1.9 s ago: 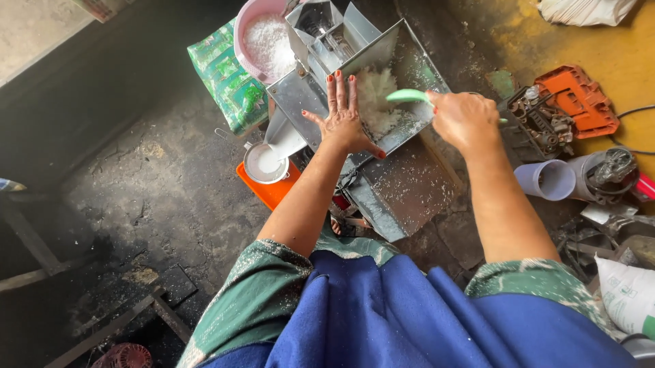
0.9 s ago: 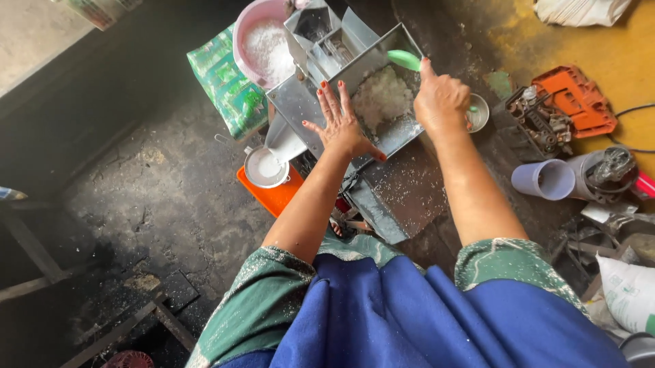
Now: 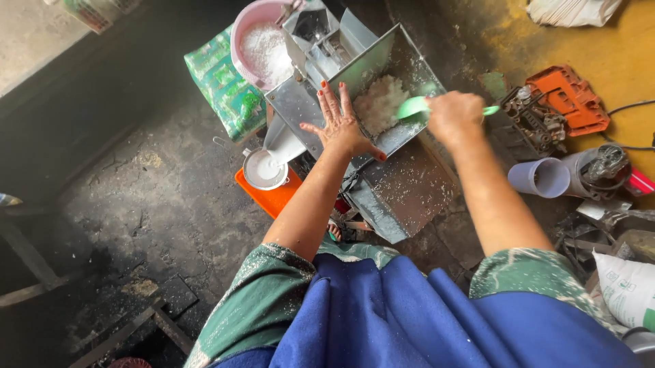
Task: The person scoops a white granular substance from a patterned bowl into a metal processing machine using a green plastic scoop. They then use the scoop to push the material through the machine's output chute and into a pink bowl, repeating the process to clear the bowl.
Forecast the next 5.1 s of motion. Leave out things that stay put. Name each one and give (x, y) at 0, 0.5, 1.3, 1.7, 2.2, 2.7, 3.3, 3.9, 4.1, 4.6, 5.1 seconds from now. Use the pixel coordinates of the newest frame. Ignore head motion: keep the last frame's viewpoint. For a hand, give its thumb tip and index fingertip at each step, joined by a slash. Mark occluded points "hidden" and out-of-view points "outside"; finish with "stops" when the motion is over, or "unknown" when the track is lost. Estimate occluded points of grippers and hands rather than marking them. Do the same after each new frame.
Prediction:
green plastic scoop: (430, 106) (415, 83) (417, 77) (427, 90) (403, 100) (416, 78) (403, 111) (417, 84) (397, 110) (415, 103) (307, 128)
left hand: (386, 160)/(340, 85) (386, 158)/(338, 85) (386, 157)/(339, 85) (384, 159)/(339, 87) (385, 160)/(338, 86) (386, 162)/(339, 86) (386, 162)/(338, 86) (384, 160)/(338, 87) (385, 161)/(338, 86) (362, 167)/(327, 106) (122, 325)/(91, 325)
right hand: (433, 110)/(438, 117) (407, 85)/(417, 81) (402, 71)/(424, 72) (430, 93)/(425, 98) (405, 98)/(409, 111) (420, 89)/(419, 75) (405, 111)/(403, 122) (420, 81)/(423, 86) (391, 106)/(394, 117) (424, 130)/(419, 98) (307, 154)/(305, 156)

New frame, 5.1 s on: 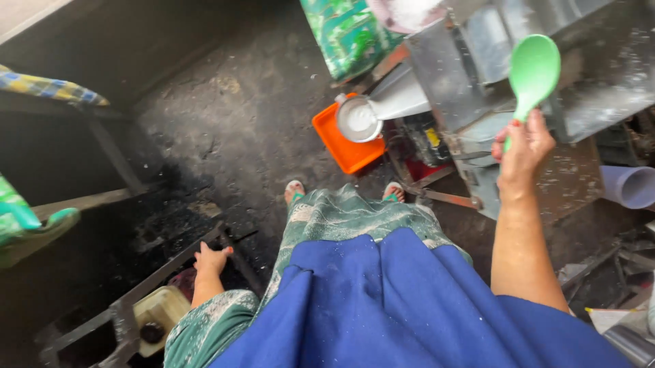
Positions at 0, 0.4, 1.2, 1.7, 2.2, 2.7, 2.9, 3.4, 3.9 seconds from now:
green plastic scoop: (527, 94) (386, 145) (405, 22) outside outside (424, 4) outside outside outside
left hand: (232, 247)/(201, 241) (180, 212)/(161, 200) outside outside outside outside outside outside outside
right hand: (512, 123)/(510, 125) (379, 155)/(380, 149) (392, 24)/(396, 18) outside/(416, 5) outside/(415, 4) outside/(430, 10) outside outside outside

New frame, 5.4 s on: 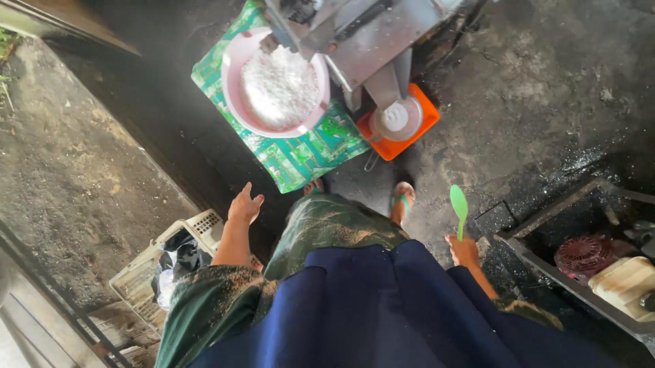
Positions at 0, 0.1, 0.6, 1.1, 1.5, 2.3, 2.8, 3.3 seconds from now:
green plastic scoop: (461, 212) (471, 228) (629, 231) (654, 105) outside outside outside outside
left hand: (262, 195)/(248, 183) (280, 190)/(266, 177) (420, 174)/(409, 149) outside outside outside outside outside
right hand: (446, 236)/(448, 239) (463, 254)/(465, 251) (612, 250)/(606, 247) (649, 133)/(641, 128) outside outside outside outside

